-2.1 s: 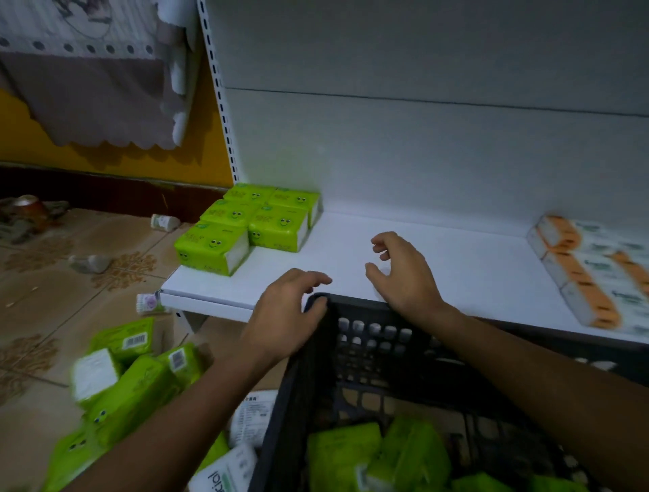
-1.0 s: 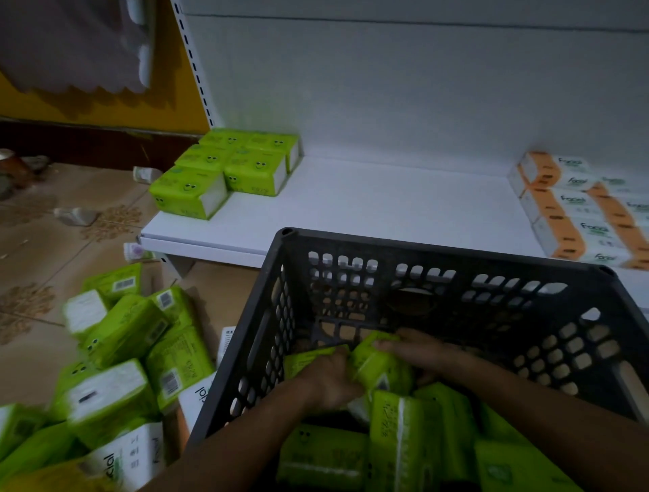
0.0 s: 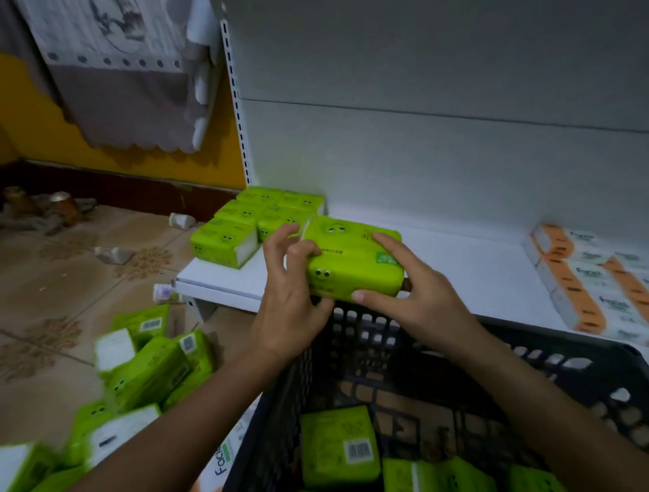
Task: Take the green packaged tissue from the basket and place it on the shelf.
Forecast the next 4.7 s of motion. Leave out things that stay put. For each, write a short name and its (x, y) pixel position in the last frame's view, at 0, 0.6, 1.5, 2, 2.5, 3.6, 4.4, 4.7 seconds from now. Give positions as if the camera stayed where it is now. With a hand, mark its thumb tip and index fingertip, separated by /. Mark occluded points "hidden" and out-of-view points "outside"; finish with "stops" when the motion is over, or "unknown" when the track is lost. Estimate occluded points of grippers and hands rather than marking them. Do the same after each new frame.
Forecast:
green tissue pack: (353, 259) (297, 240) (269, 249) stops
green tissue pack: (340, 446) (340, 446) (340, 446) (340, 446) (340, 446) (351, 453) (395, 371) (404, 296)
left hand: (329, 292)/(318, 247) (256, 272)/(251, 259) (257, 299)/(256, 302) (257, 295)/(254, 293) (316, 288)/(324, 271) (358, 403)/(318, 387) (381, 390)/(364, 350) (379, 328)/(366, 275)
right hand: (351, 295)/(368, 229) (302, 261)/(320, 219) (280, 267)/(293, 235) (314, 256)/(320, 234) (370, 250)/(380, 227) (357, 407)/(363, 431) (397, 382)/(413, 359) (405, 328)/(432, 276)

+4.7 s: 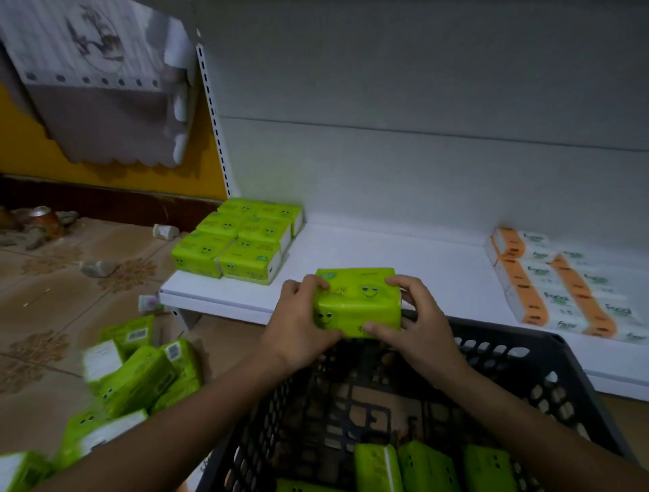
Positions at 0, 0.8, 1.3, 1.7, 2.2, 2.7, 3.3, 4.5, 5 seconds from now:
green tissue pack: (357, 301) (323, 254) (328, 253) (329, 233) (324, 226) (319, 225) stops
green tissue pack: (378, 469) (378, 469) (378, 469) (378, 469) (378, 469) (378, 469) (378, 469) (379, 400) (359, 322)
left hand: (340, 329)/(328, 284) (266, 279)/(272, 258) (280, 310)/(285, 296) (288, 298)/(287, 290) (282, 299)/(281, 303) (282, 299)/(285, 293) (306, 295)/(315, 284) (377, 372)/(359, 360) (353, 348)/(338, 285)
right hand: (360, 329)/(382, 283) (320, 271)/(336, 232) (330, 266)/(344, 247) (334, 250)/(343, 231) (327, 243)/(335, 226) (331, 236)/(338, 221) (378, 262)/(380, 229) (367, 405)/(373, 349) (374, 354)/(384, 291)

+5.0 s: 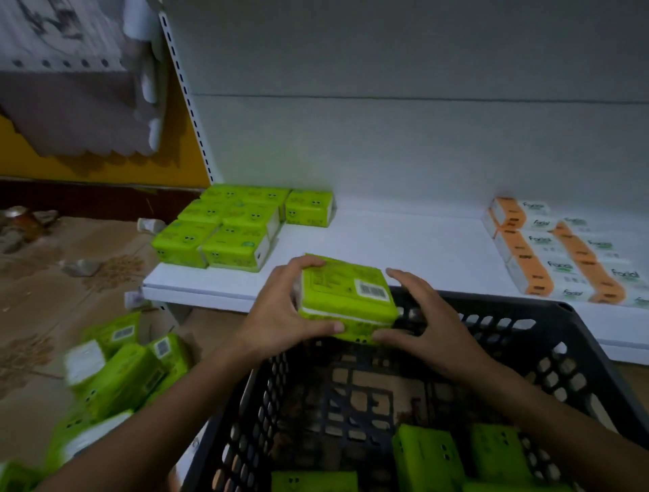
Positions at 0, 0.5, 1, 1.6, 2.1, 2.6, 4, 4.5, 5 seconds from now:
green tissue pack: (347, 299) (304, 237) (280, 212) (313, 228) (307, 231) (296, 224) stops
green tissue pack: (428, 459) (428, 459) hidden hidden hidden hidden (428, 475) outside (402, 362)
left hand: (345, 330)/(327, 263) (284, 220)/(287, 232) (262, 211)/(257, 226) (259, 262)/(263, 260) (269, 292)/(258, 277) (269, 290)/(259, 274) (396, 469)/(394, 438) (382, 462)/(376, 441) (381, 398)/(365, 353)
right hand: (368, 335)/(377, 267) (332, 273)/(347, 222) (293, 250)/(316, 189) (321, 238)/(337, 219) (315, 245)/(337, 234) (313, 248)/(319, 232) (418, 441)/(428, 424) (417, 490)/(417, 463) (401, 338)/(391, 302)

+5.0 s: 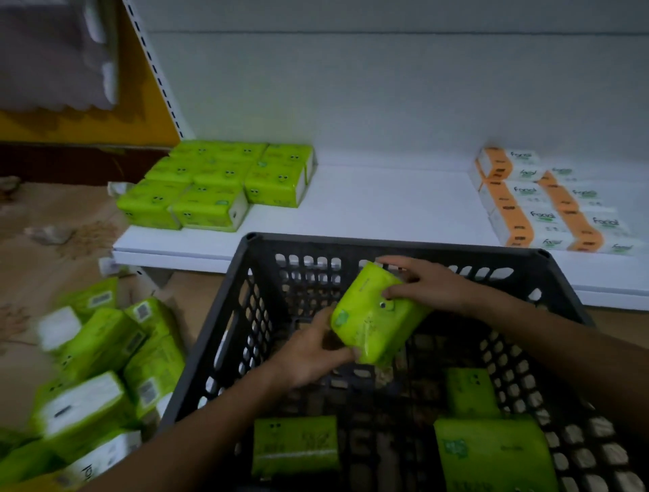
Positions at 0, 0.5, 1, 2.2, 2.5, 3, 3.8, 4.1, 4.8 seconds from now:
green tissue pack: (377, 312) (292, 216) (287, 161) (260, 206) stops
green tissue pack: (295, 446) (295, 446) (295, 446) (295, 446) (284, 445) (318, 392) (336, 339) (324, 328) (305, 165)
left hand: (358, 348)/(344, 308) (281, 256)/(241, 185) (228, 202)/(213, 167) (229, 237)/(234, 225) (303, 301)/(310, 294) (302, 384)/(294, 340) (329, 386)/(303, 325) (315, 340)/(291, 317) (276, 210)/(272, 167)
right hand: (379, 291)/(369, 256) (297, 265)/(320, 170) (286, 180)/(306, 141) (276, 277)/(271, 262) (270, 486)/(258, 399) (331, 370)/(355, 354) (347, 377)/(362, 312) (327, 364)/(331, 310) (316, 200)/(334, 150)

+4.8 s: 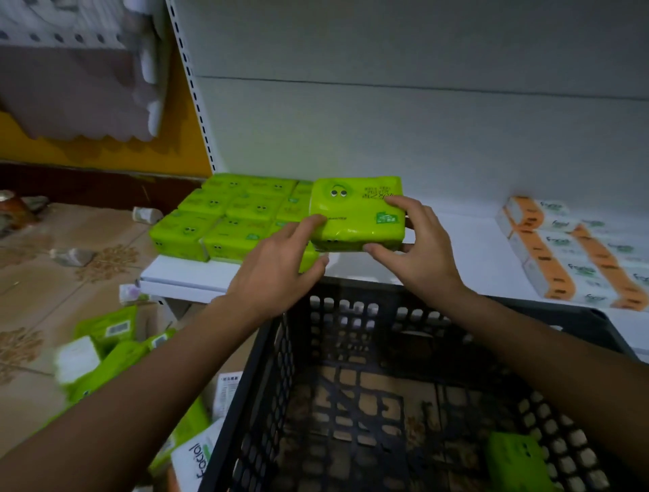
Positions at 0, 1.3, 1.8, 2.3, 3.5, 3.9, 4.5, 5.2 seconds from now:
green tissue pack: (356, 212) (360, 204) stops
green tissue pack: (518, 463) (518, 463) (518, 463) (522, 475) (388, 242) (386, 224) (358, 228) (356, 221)
left hand: (327, 256)/(322, 212) (282, 291)/(281, 277) (264, 279)/(263, 265) (423, 387)/(418, 367) (356, 261)/(361, 191) (368, 274)/(350, 228) (342, 263)/(334, 259) (361, 339)/(369, 315)
right hand: (364, 247)/(384, 198) (370, 229)/(371, 221) (406, 248)/(405, 228) (468, 440)/(472, 417) (409, 262)/(396, 228) (394, 241)/(413, 206) (365, 243)/(378, 220) (403, 360)/(397, 336)

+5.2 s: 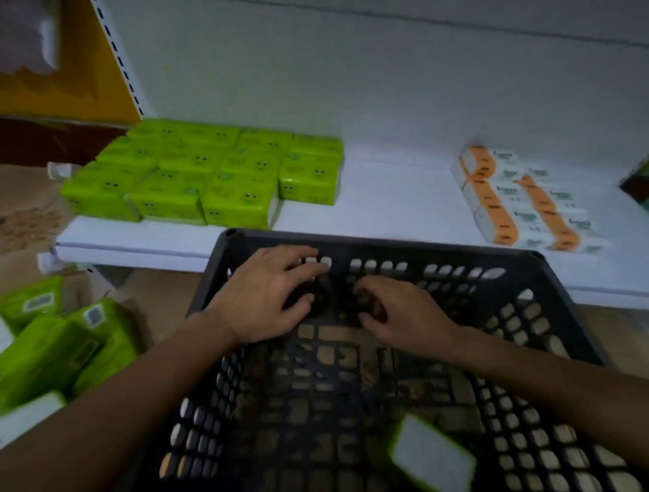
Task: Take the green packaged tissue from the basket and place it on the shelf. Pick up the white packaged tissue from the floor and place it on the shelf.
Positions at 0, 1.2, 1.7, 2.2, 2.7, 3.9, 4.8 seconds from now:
green tissue pack: (430, 454) (344, 337) (304, 207) (323, 206) (295, 204) stops
black plastic basket: (375, 370) (375, 370) (375, 370) (375, 370) (375, 370) (523, 367) (625, 375)
left hand: (310, 295)/(321, 270) (339, 349)/(319, 298) (285, 193)/(258, 164) (257, 222)/(249, 226) (250, 216)/(252, 222) (214, 294)/(215, 282) (413, 310)/(416, 262)
right hand: (356, 313)/(350, 290) (361, 303)/(346, 294) (313, 264)/(343, 160) (330, 223)/(344, 183) (314, 212)/(316, 179) (367, 313)/(346, 300) (406, 302)/(408, 245)

